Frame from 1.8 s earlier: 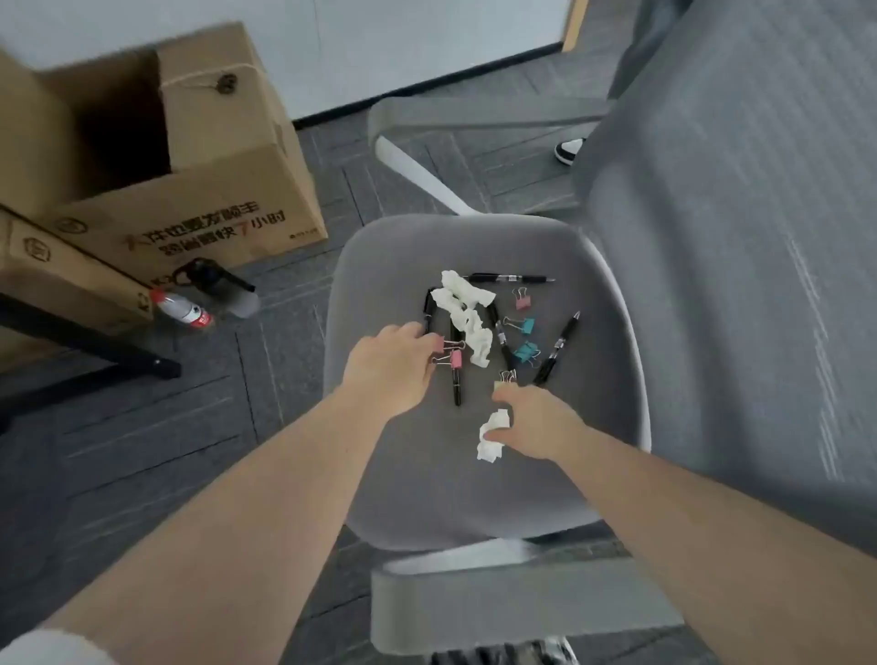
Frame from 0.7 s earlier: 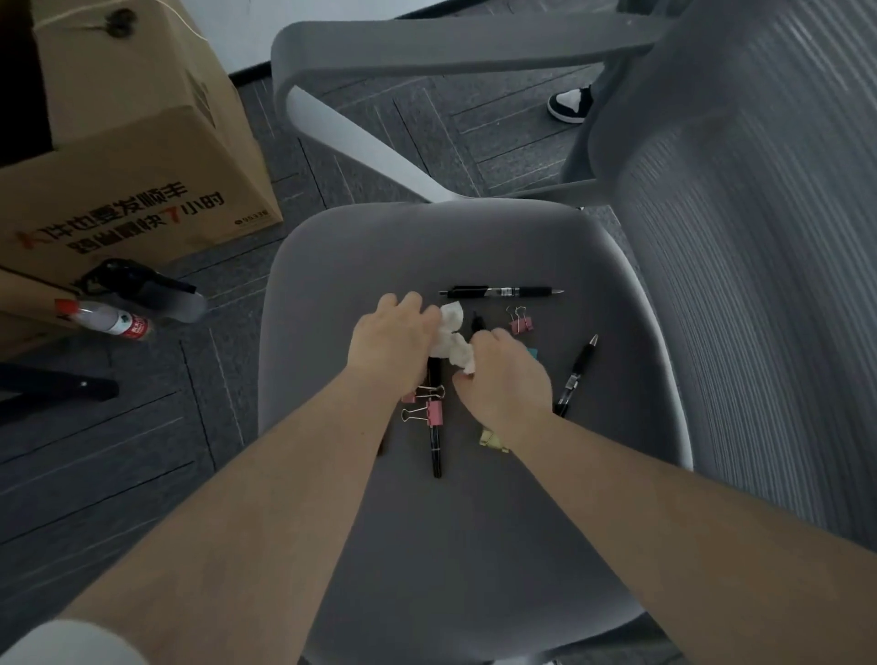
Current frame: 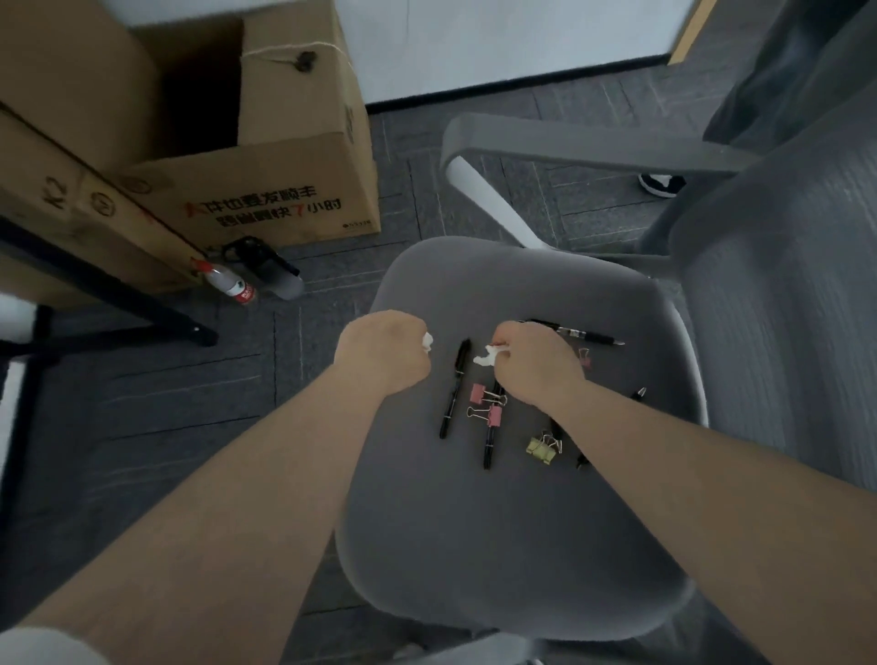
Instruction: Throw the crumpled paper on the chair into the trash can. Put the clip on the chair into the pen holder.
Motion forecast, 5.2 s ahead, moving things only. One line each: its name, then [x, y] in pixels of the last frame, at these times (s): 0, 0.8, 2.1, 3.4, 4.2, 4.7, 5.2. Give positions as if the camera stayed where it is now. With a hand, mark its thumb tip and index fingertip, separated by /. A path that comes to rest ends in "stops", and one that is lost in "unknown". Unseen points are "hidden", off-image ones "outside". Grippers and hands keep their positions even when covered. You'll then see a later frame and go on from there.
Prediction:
crumpled white paper: [428, 341] outside outside hidden hidden hidden hidden
crumpled white paper: [489, 355] outside outside hidden hidden hidden hidden
pink and yellow binder clips: [491, 411] [491, 411] [491, 411] [491, 411] [491, 411] [491, 411] [517, 432]
teal and pink binder clips: [584, 359] [584, 359] [584, 359] [584, 359] [584, 359] [584, 359] [583, 389]
left hand: [416, 338]/[407, 345] outside outside outside [420, 462]/[411, 437] [473, 421]/[496, 380] [484, 414]/[499, 399]
right hand: [512, 354]/[497, 346] outside outside outside [558, 467]/[558, 443] [585, 433]/[569, 408] [583, 427]/[578, 405]

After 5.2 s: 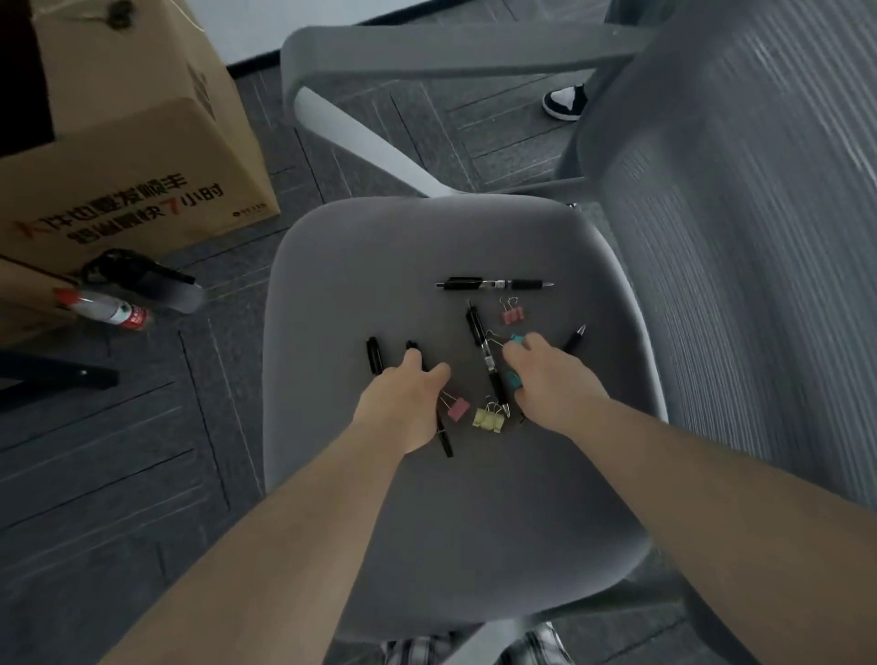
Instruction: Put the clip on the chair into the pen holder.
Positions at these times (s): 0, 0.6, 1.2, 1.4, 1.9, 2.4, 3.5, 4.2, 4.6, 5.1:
pink and yellow binder clips: [458, 409] [475, 413] [491, 420] [494, 419] [413, 403] [275, 376] hidden hidden hidden hidden
teal and pink binder clips: [515, 347] [517, 344] [519, 316] [515, 317] [509, 334] [352, 299] hidden hidden hidden hidden
left hand: [418, 397]/[432, 376] [461, 412]/[459, 380] [456, 399]/[464, 386] [514, 427]/[485, 391] [498, 424]/[484, 407] [310, 382]/[278, 380] unknown
right hand: [526, 384]/[516, 362] [514, 357]/[512, 322] [521, 325]/[527, 312] [497, 314]/[525, 309] [504, 340]/[517, 330] [358, 312]/[379, 301] unknown

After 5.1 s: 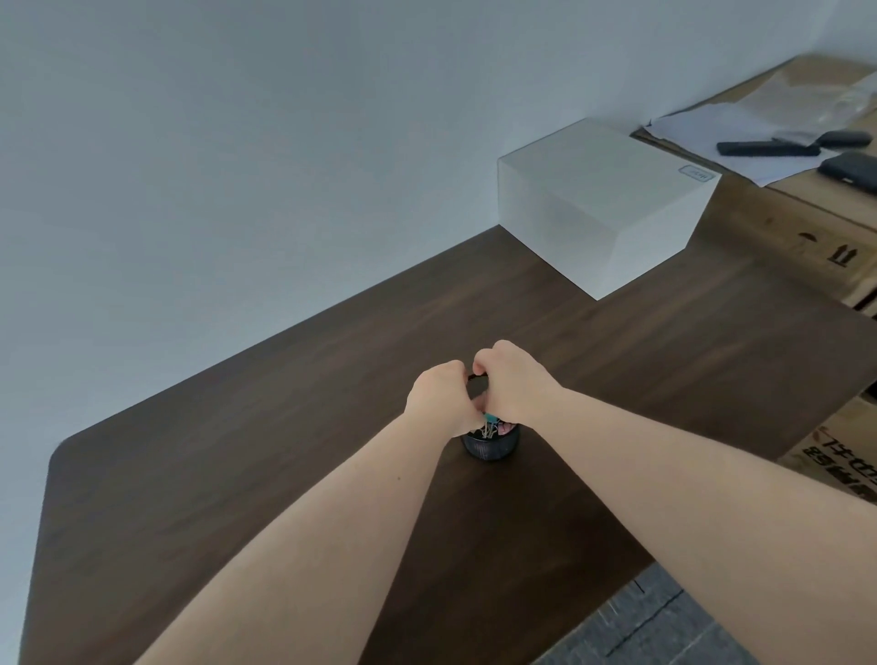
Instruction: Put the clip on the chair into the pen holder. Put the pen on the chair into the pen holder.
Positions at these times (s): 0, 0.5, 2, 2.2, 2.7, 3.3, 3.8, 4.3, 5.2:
bunch of black pens: outside outside outside outside outside outside outside outside [424, 375]
bunch of black pens: hidden hidden outside outside outside outside hidden outside [542, 393]
left hand: [478, 411]/[463, 381] [529, 424]/[515, 385] outside outside outside outside outside outside [454, 355]/[449, 398]
right hand: [474, 399]/[479, 372] [579, 416]/[581, 390] unknown

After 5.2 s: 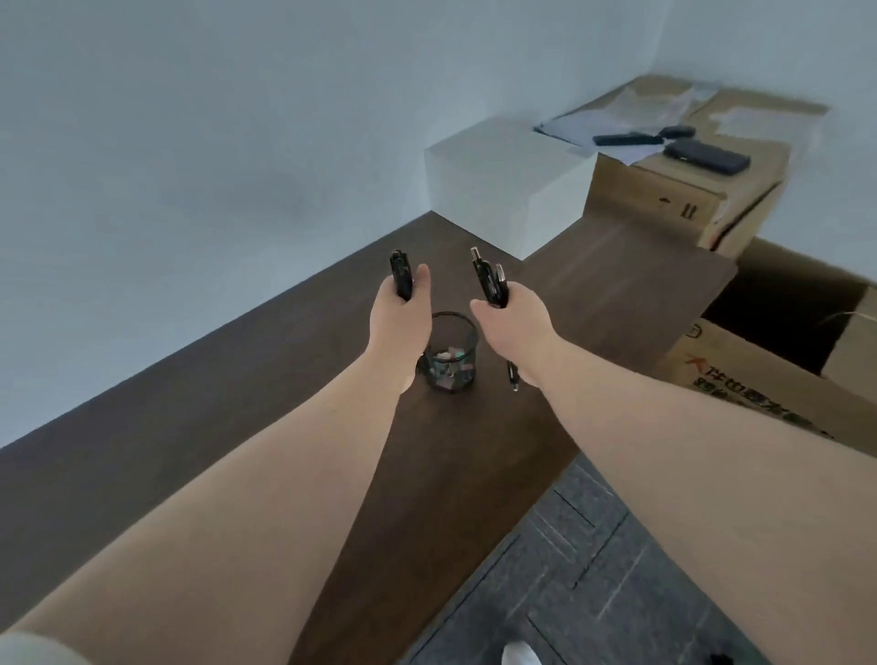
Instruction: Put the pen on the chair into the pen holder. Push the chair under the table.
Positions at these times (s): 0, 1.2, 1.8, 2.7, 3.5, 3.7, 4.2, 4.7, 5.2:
bunch of black pens: [403, 278] [416, 294] [438, 344] stops
bunch of black pens: [493, 288] [449, 288] [457, 321] [451, 316] stops
left hand: [424, 263]/[424, 296] [427, 278]/[432, 295] [432, 278]/[424, 282] [544, 441]/[514, 406] unknown
right hand: [481, 303]/[494, 314] [431, 284]/[443, 287] [444, 286]/[451, 270] [601, 472]/[631, 425] unknown

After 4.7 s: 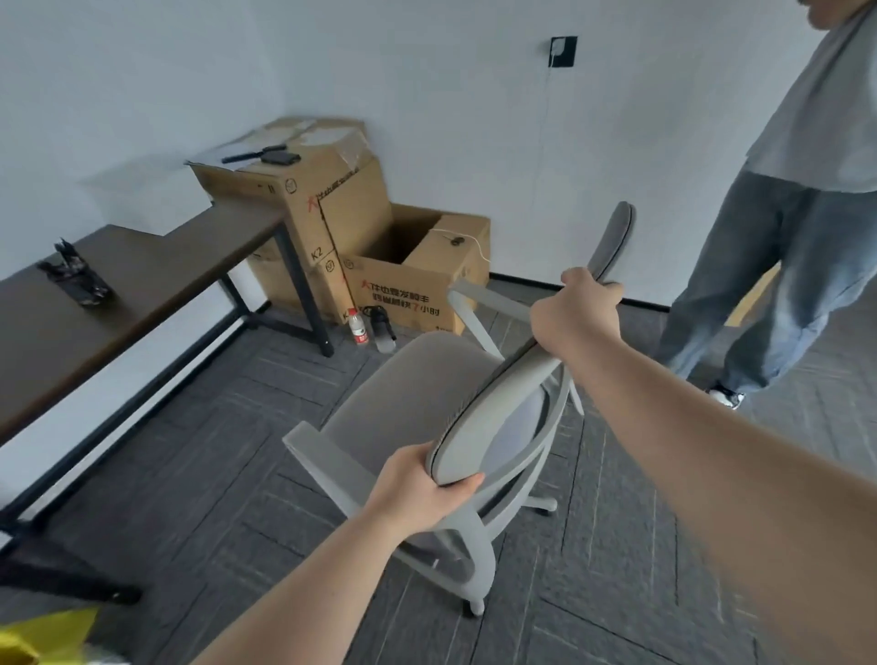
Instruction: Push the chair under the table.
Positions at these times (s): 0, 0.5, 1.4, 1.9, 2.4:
gray office chair: [438, 418] [402, 384] [272, 316] [209, 316] [211, 315]
left hand: [481, 475]/[458, 496] [407, 433]/[376, 446] [238, 319]/[211, 327] [165, 317]/[161, 320] [167, 314]/[162, 321]
right hand: [562, 310]/[569, 284] [491, 290]/[486, 261] [277, 213]/[282, 201] [200, 207]/[210, 200] [199, 204]/[208, 202]

